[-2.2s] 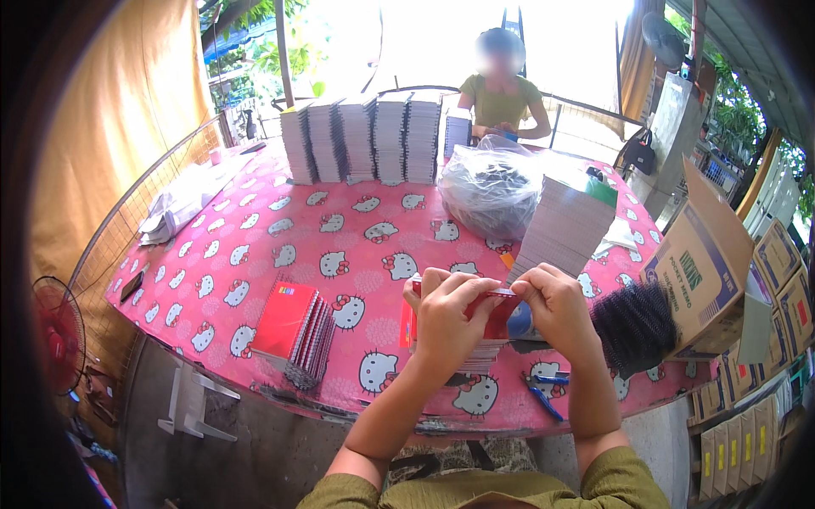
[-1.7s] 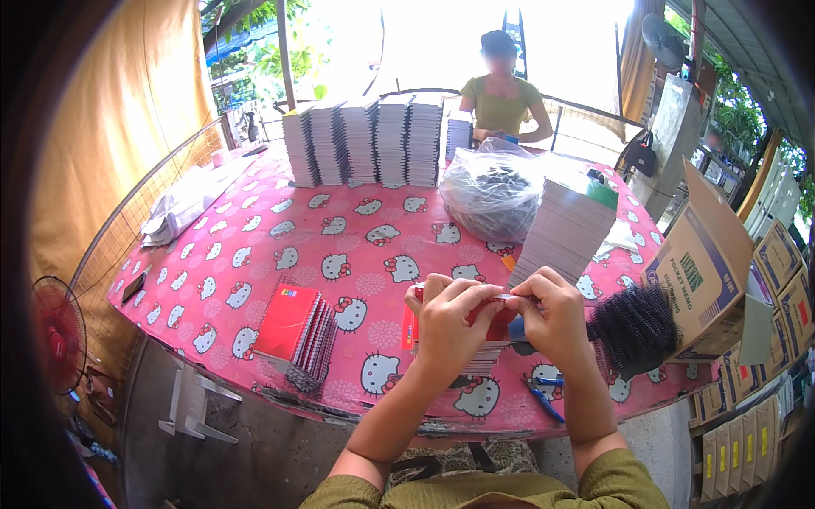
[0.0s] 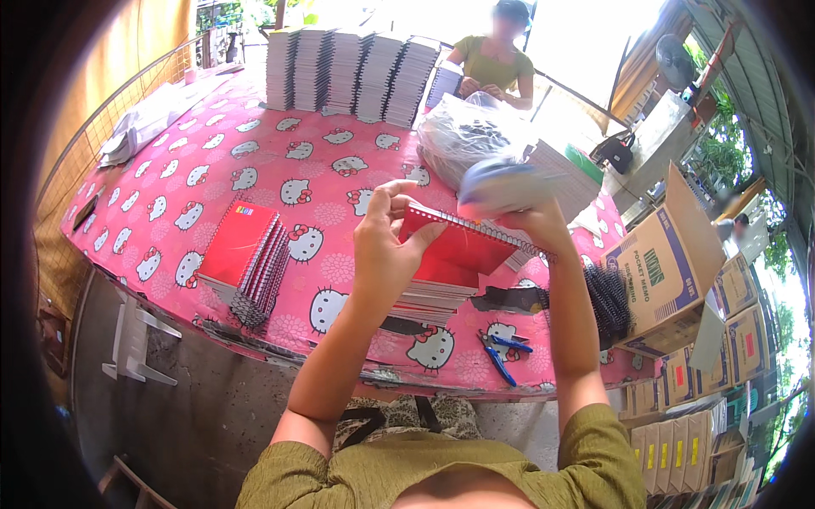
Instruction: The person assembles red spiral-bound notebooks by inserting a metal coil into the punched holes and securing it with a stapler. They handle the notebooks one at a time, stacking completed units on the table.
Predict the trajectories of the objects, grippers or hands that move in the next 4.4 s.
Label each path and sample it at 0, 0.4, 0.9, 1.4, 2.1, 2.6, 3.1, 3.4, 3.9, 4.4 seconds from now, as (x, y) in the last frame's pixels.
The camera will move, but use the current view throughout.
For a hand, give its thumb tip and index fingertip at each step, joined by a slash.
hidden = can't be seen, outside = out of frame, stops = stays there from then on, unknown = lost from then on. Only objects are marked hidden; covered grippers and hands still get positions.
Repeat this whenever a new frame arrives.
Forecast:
red spiral notebook: (461, 244) (454, 251) (422, 224) (432, 261) (237, 241) stops
blue and grey slide sandal: (504, 188) (474, 201) (501, 290) stops
blue-handled cutting pliers: (500, 352) (500, 352) (498, 352) (483, 331) (497, 343) stops
black spiral coil: (481, 230) (474, 230) (461, 219) (466, 265) hidden hidden hidden hidden hidden hidden
left hand: (441, 226)/(424, 198) (418, 232)/(411, 200) (447, 279)/(453, 272) (448, 307)/(447, 299) (194, 249)/(192, 263) (191, 253)/(195, 246) (162, 313)/(173, 281) outside outside outside
right hand: (502, 225)/(491, 197) (493, 224)/(495, 203) (490, 348)/(509, 322) (469, 350)/(489, 316) (485, 347)/(503, 329) (279, 195)/(284, 193) (281, 293)/(298, 270) (292, 342)/(307, 330) (345, 408)/(345, 397) (391, 369)/(394, 365)

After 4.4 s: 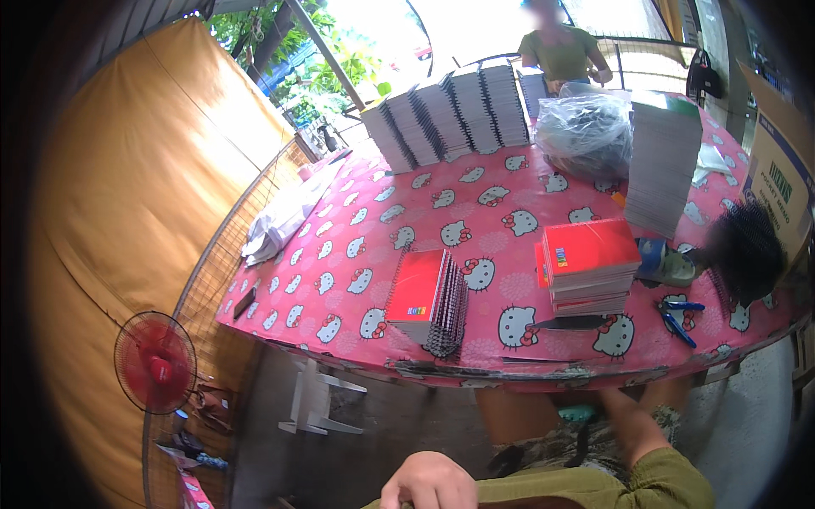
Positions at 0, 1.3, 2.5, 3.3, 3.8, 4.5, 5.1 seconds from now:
red spiral notebook: (591, 247) (591, 247) (624, 227) (611, 231) (608, 234) (610, 236) (619, 237)
blue and grey slide sandal: (665, 263) (665, 263) (665, 263) (665, 263) (665, 263) (665, 257) (644, 193)
black spiral coil: hidden hidden (670, 219) (644, 223) (650, 227) (685, 234) (661, 234)
left hand: outside (576, 217)/(576, 207) (625, 225)/(613, 221) (622, 230)/(611, 218) (620, 233)/(614, 222) (624, 243)/(613, 219) (624, 245)/(606, 227)
right hand: (580, 375)/(583, 371) (694, 279)/(696, 275) (657, 228)/(656, 214) (651, 232)/(650, 221) (638, 225)/(642, 214) (672, 266)/(674, 250) (662, 213)/(658, 189)

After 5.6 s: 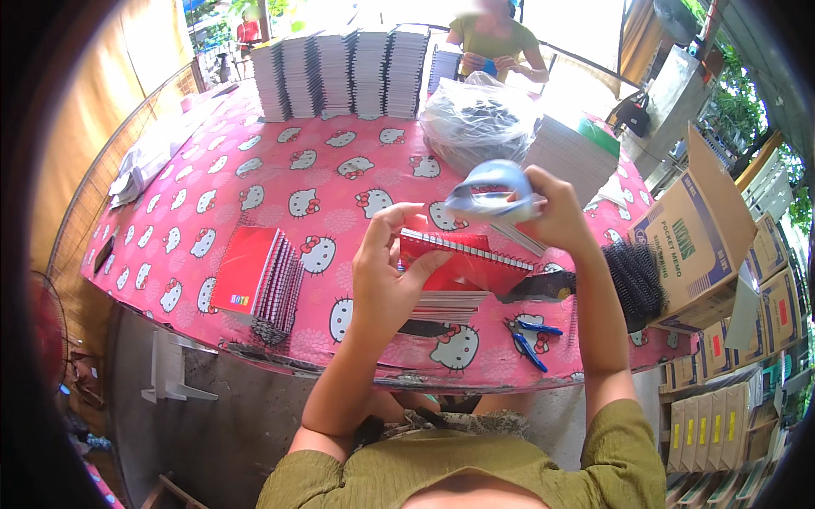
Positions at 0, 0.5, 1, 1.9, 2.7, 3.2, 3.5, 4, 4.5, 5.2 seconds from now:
red spiral notebook: (461, 263) (455, 269) (424, 260) (428, 261) (393, 276) (243, 269) (252, 271) (244, 269) stops
blue and grey slide sandal: (494, 192) (516, 231) (533, 284) stops
blue-handled cutting pliers: (530, 338) (530, 338) (522, 342) (479, 332) (512, 348) stops
black spiral coil: (490, 256) (486, 262) (456, 267) (459, 268) (432, 271) hidden hidden hidden hidden hidden
left hand: (443, 253)/(423, 218) (424, 261)/(414, 227) (447, 305)/(438, 287) (443, 310)/(441, 302) (402, 328)/(402, 313) (178, 313)/(193, 278) (208, 297)/(226, 277) (253, 376)/(252, 362) (380, 436)/(384, 419) (395, 443)/(403, 438)
right hand: (512, 222)/(511, 195) (532, 253)/(538, 235) (519, 350)/(536, 323) (480, 349)/(487, 318) (420, 342)/(404, 330) (271, 247)/(272, 217) (271, 242)/(271, 222) (357, 420)/(357, 410) (470, 429)/(485, 416) (466, 435)/(483, 425)

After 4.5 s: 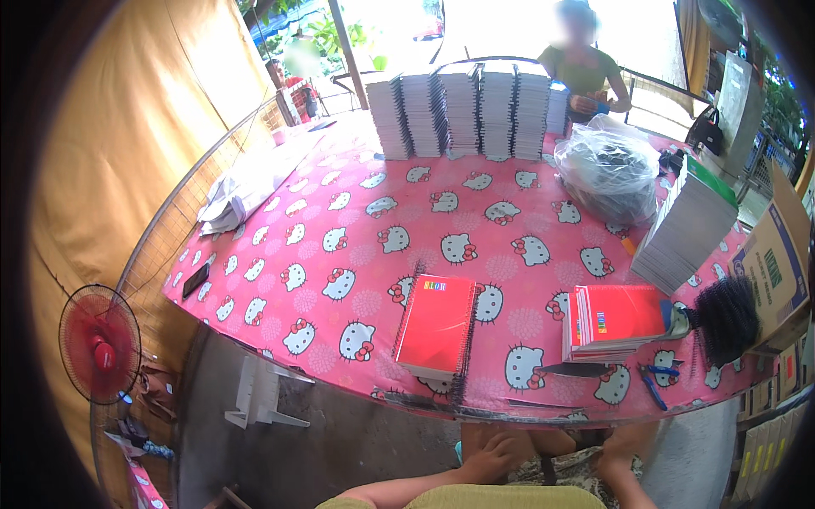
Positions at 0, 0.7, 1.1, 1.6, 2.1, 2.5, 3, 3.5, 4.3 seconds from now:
red punched notebook: (627, 313) (627, 313) (627, 313) (627, 313) (627, 313) (627, 313) (627, 313) (630, 313) (650, 317)
stack of unbound red notebooks: (613, 333) (613, 333) (613, 333) (613, 333) (613, 333) (613, 333) (613, 333) (610, 333) (630, 336)
left hand: (512, 469)/(518, 453) (523, 475)/(530, 470) (526, 469)/(530, 463) (531, 456)/(535, 444) (526, 452)/(532, 438) (536, 454)/(534, 443) (524, 326)/(530, 331) (543, 280)/(579, 297) (564, 281)/(588, 304)
right hand: (590, 459)/(603, 445) (586, 464)/(600, 454) (589, 455)/(597, 445) (655, 429)/(675, 421) (658, 398)/(676, 391) (660, 402)/(682, 393) (650, 345)/(627, 337) (662, 290)/(608, 312) (655, 288)/(619, 306)

